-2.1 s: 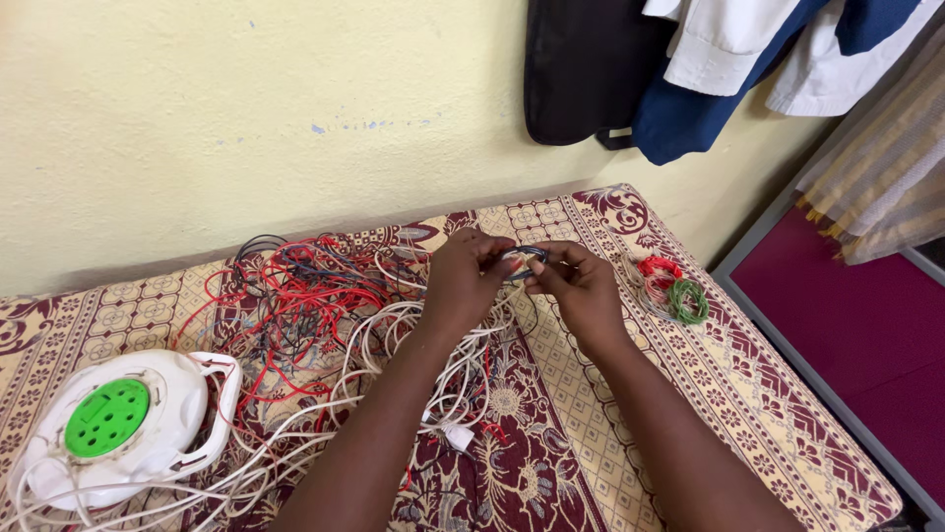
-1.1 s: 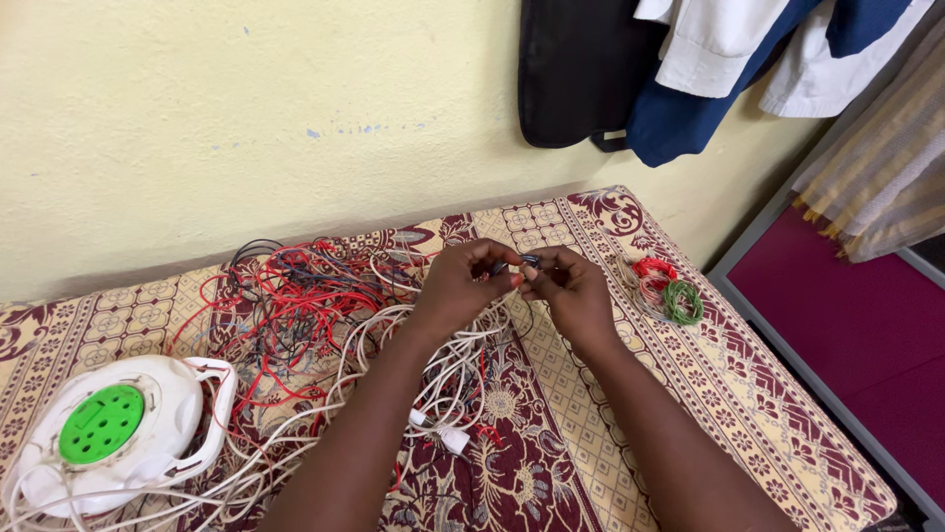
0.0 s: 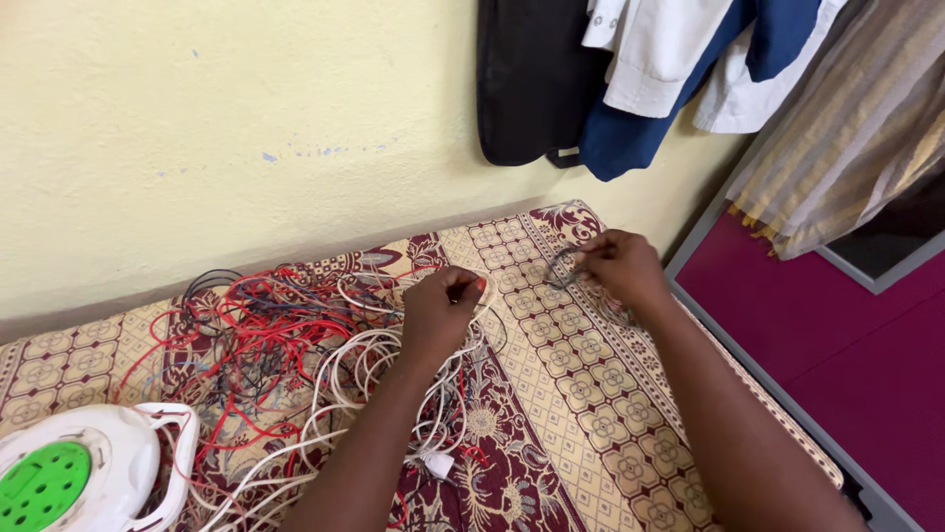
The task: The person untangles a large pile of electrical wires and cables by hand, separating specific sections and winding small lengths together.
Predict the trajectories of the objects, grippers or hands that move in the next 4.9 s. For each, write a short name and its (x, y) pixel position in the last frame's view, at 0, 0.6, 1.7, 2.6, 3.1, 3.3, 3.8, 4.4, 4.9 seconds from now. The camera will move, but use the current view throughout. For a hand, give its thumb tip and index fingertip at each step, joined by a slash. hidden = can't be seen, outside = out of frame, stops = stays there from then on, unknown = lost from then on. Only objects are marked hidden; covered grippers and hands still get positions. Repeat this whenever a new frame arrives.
small dark grey wire coil: (567, 266) (581, 280) stops
blue wire: hidden hidden hidden (451, 295) (441, 306) (448, 307) (473, 307) (449, 331) (436, 375)
left hand: (481, 285)/(476, 285) (390, 254)/(397, 250) (378, 344)/(389, 313) (456, 352)/(424, 284) (440, 353)/(427, 324) (398, 319)/(401, 307) (407, 347)/(406, 342) (415, 362)/(414, 352) (400, 354)/(398, 345)
right hand: (581, 258)/(584, 256) (497, 300)/(498, 288) (429, 345)/(424, 324) (475, 279)/(479, 272) (463, 292)/(456, 293) (450, 308)/(442, 326) (476, 275)/(431, 282) (441, 307)/(413, 312) (433, 348)/(412, 378)

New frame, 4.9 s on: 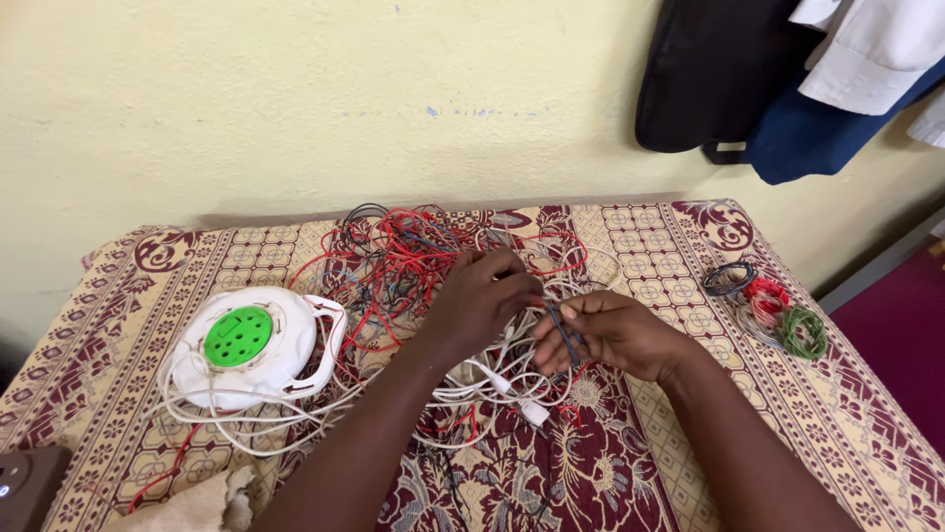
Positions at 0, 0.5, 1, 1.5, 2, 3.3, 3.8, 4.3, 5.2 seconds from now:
blue wire: (564, 332) (595, 289) (659, 245) (596, 278) (564, 313) (573, 299) (594, 299) (657, 241) (571, 325)
left hand: (534, 304)/(535, 295) (529, 294)/(530, 285) (534, 302)/(547, 292) (556, 311)/(579, 297) (539, 282)/(541, 272) (554, 288)/(560, 276) (546, 285)/(545, 279) (558, 319)/(569, 303) (542, 294)/(543, 282)
right hand: (565, 308)/(538, 332) (609, 270)/(576, 273) (689, 229)/(660, 205) (610, 257)/(576, 255) (572, 293)/(539, 314) (582, 284)/(548, 288) (610, 283)/(570, 291) (688, 228)/(659, 203) (578, 306)/(547, 329)

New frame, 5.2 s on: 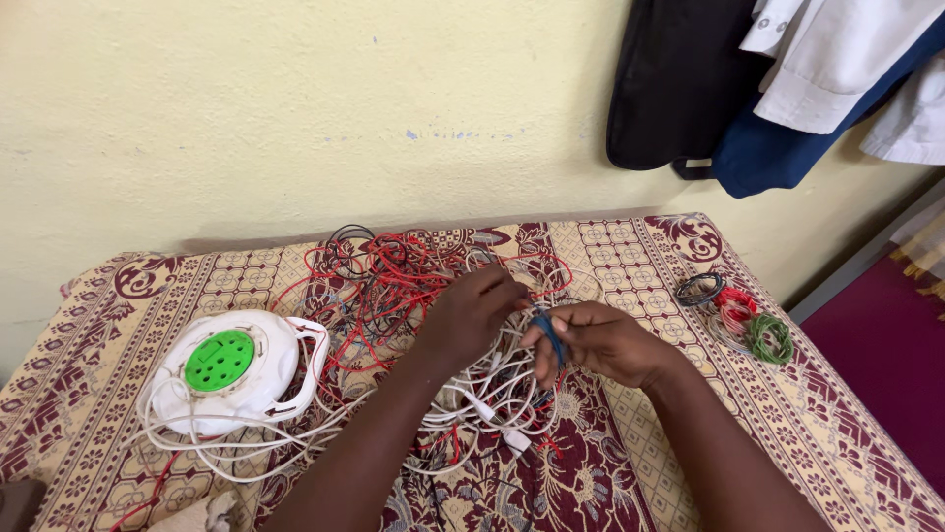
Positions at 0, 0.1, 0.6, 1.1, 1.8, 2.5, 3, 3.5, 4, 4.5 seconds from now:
blue wire: (549, 337) (562, 324) (648, 247) (585, 272) (578, 276) (679, 264) (563, 292) (555, 315) (592, 277) (561, 340)
left hand: (521, 307)/(521, 296) (512, 298)/(512, 289) (512, 302)/(514, 295) (535, 324)/(552, 312) (520, 322)/(514, 288) (438, 277)/(427, 232) (542, 300)/(553, 266) (525, 287)/(523, 277) (541, 349)/(545, 340) (551, 336)/(546, 311)
right hand: (555, 318)/(526, 341) (570, 312)/(540, 333) (677, 230)/(649, 213) (595, 258)/(566, 257) (587, 270)/(572, 288) (694, 230)/(680, 228) (574, 284)/(559, 302) (562, 293)/(532, 317) (618, 263)/(584, 249) (559, 307)/(540, 343)

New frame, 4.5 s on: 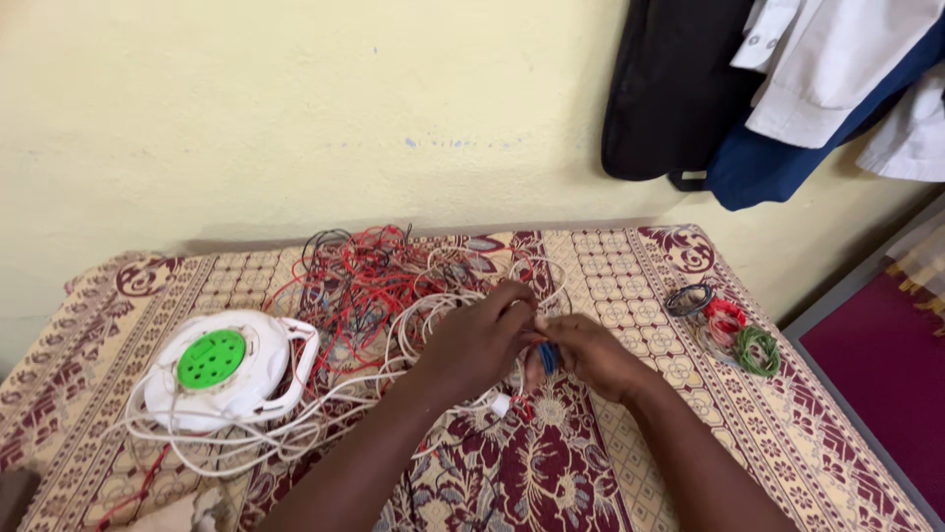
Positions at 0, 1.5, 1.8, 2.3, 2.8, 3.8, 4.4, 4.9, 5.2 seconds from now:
blue wire: (545, 352) (531, 352) (532, 343) (537, 336) (531, 329) (521, 328) (530, 335) (529, 326) (518, 332)
left hand: (534, 347)/(529, 322) (518, 321)/(513, 315) (516, 319)/(510, 312) (526, 321)/(524, 308) (517, 321)/(521, 303) (505, 322)/(505, 298) (485, 307)/(492, 294) (491, 303)/(493, 292) (495, 300)/(500, 294)
right hand: (544, 319)/(526, 355) (534, 307)/(527, 325) (546, 296)/(527, 320) (544, 299)/(535, 317) (546, 298)/(526, 315) (528, 320)/(513, 320) (542, 323)/(529, 337) (548, 318)/(529, 312) (534, 322)/(519, 333)

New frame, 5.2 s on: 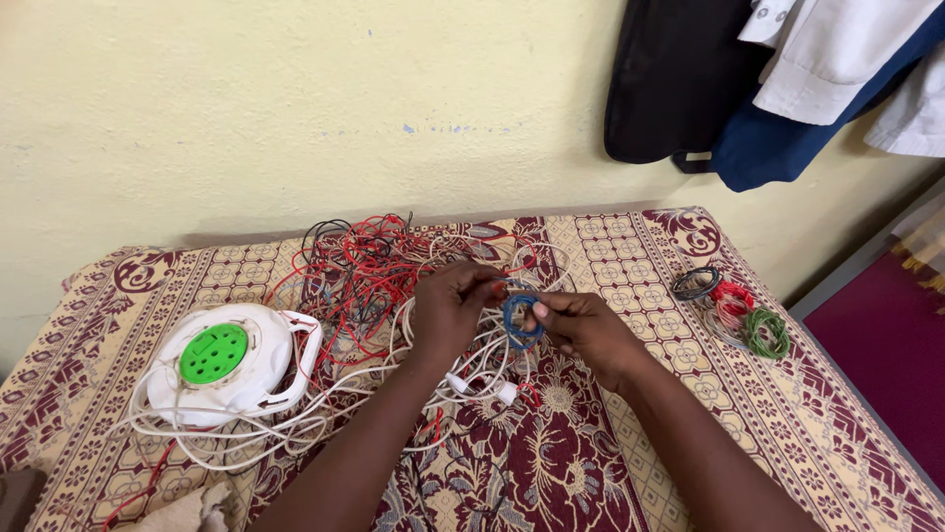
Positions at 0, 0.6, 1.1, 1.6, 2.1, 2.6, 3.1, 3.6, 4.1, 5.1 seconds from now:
blue wire: (521, 318) (529, 312) (533, 308) (513, 317) (522, 309) (518, 307) (525, 300) (510, 299) (507, 307) (518, 310)
left hand: (497, 286)/(501, 279) (538, 330)/(545, 296) (499, 277)/(501, 268) (472, 259)/(457, 256) (514, 301)/(504, 267) (507, 307)/(512, 282) (514, 291)/(517, 282) (490, 271)/(478, 264) (497, 297)/(502, 283) (509, 302)/(521, 289)
right hand: (537, 307)/(522, 319) (541, 301)/(526, 292) (540, 300)/(532, 286) (530, 318)/(522, 311) (540, 297)/(531, 304) (537, 298)/(530, 304) (537, 300)/(532, 294) (523, 309)/(523, 281) (538, 298)/(533, 300) (540, 304)/(534, 297)

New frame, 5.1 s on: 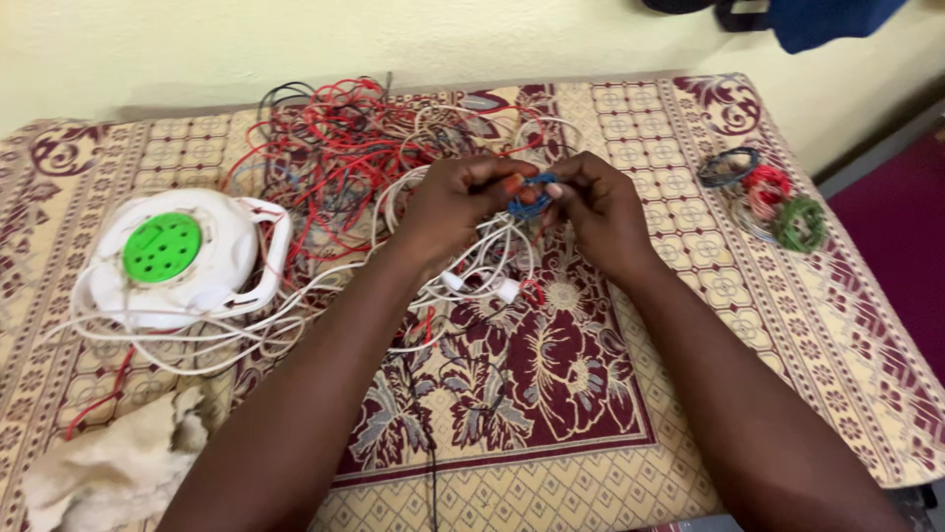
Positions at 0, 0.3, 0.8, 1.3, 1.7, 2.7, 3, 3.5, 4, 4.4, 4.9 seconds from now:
blue wire: (532, 195) (545, 201) (683, 146) (709, 158) (702, 174) stops
tangled pile of red, black and white wires: (387, 192) (387, 192) (387, 192) (387, 192) (387, 192) (393, 218) (368, 227) (403, 217) (391, 215) (390, 222) (390, 222)
thin dark grey wire: hidden hidden hidden hidden hidden (622, 151) (552, 199) (634, 96) (708, 77) (609, 145) (586, 146)
thin white wire: hidden hidden hidden hidden hidden hidden hidden (592, 111) (409, 120) (248, 48) (283, 35)
left hand: (517, 188)/(532, 172) (536, 202)/(550, 188) (481, 157)/(490, 147) (396, 105)/(398, 89) (352, 127)/(352, 114) (374, 170)/(366, 154) (480, 202)/(474, 146) (444, 116)/(429, 118) (338, 79)/(326, 98) outside (338, 164)/(342, 68)
right hand: (553, 190)/(546, 182) (568, 187)/(558, 178) (707, 148)/(715, 133) (737, 168)/(759, 155) (577, 164)/(583, 145) (716, 85)/(724, 95) (564, 146)/(575, 138) (756, 80)/(790, 74) (856, 67)/(868, 69) (642, 119)/(642, 121) (616, 141)/(614, 137)

